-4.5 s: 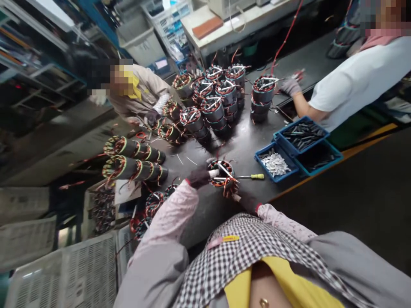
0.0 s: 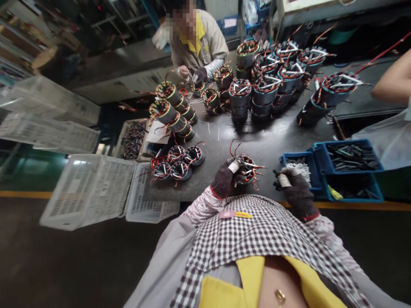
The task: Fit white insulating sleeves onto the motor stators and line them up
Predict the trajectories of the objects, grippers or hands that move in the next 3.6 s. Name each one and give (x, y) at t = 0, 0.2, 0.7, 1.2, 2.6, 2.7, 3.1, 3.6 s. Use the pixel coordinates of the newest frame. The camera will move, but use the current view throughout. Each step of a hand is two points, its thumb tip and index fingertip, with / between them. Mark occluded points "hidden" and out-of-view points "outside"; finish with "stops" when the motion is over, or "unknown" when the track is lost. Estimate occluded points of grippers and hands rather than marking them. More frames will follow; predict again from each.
motor stator with red wires: (243, 170) (245, 170) (246, 170) (243, 169) (260, 171) (257, 171) (247, 168) (245, 168)
black insulating sleeve: (276, 173) (271, 172) (262, 168) (257, 168) hidden hidden (266, 165) (263, 166)
left hand: (243, 158)/(242, 163) (246, 161)/(245, 165) (249, 166)/(245, 162) (252, 163)/(245, 158) (265, 166)/(255, 159) unknown
right hand: (278, 173)/(279, 171) (273, 172)/(273, 168) (269, 164)/(272, 163) (262, 170)/(261, 167) (278, 178)/(275, 175) (281, 175)/(278, 173) (265, 177)/(262, 175) (260, 173)/(259, 174)

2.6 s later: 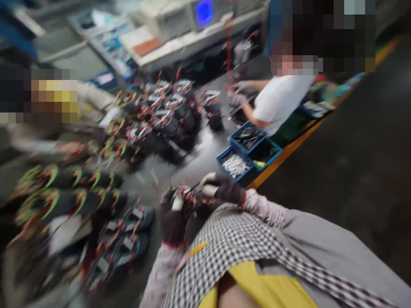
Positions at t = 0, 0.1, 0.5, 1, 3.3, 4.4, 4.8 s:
motor stator with red wires: (188, 198) (186, 199) (180, 201) (179, 202) (177, 207) (184, 201) (184, 198)
right hand: (204, 194)/(203, 191) (211, 186)/(211, 184) (208, 191)/(208, 190) (203, 190)/(205, 190) (181, 194)/(184, 188) (177, 194)/(179, 179) unknown

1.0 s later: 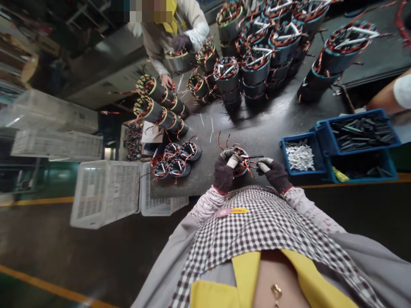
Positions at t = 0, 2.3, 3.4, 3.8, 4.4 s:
left hand: (240, 153)/(237, 153) (214, 167)/(210, 160) (233, 170)/(237, 163) (233, 168)/(238, 161) (235, 169)/(238, 159)
right hand: (257, 162)/(256, 163) (236, 153)/(239, 149) (235, 152)/(241, 139) unknown

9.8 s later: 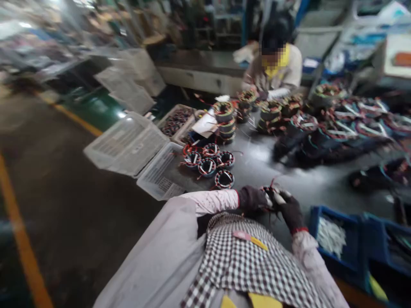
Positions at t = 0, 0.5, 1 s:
left hand: (267, 210)/(268, 215) (266, 210)/(275, 209) (269, 211)/(270, 209)

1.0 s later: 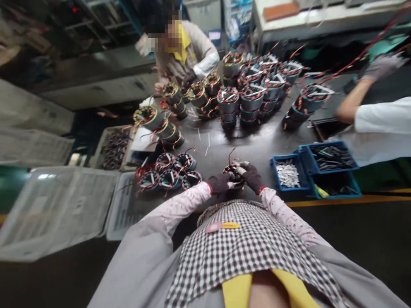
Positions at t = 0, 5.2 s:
motor stator with red wires: (234, 175) (203, 157)
right hand: (235, 169)/(236, 168) (231, 145)/(231, 149)

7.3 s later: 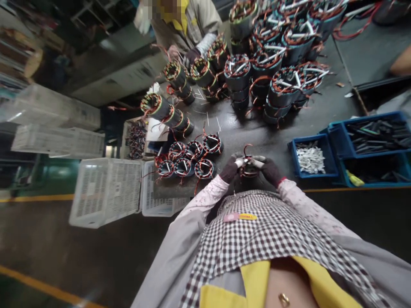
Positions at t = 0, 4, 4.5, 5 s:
motor stator with red wires: (249, 165) (200, 128) stops
motor stator with red wires: hidden hidden (251, 154) (279, 167)
right hand: (250, 161)/(249, 162) (361, 171)/(359, 170) unknown

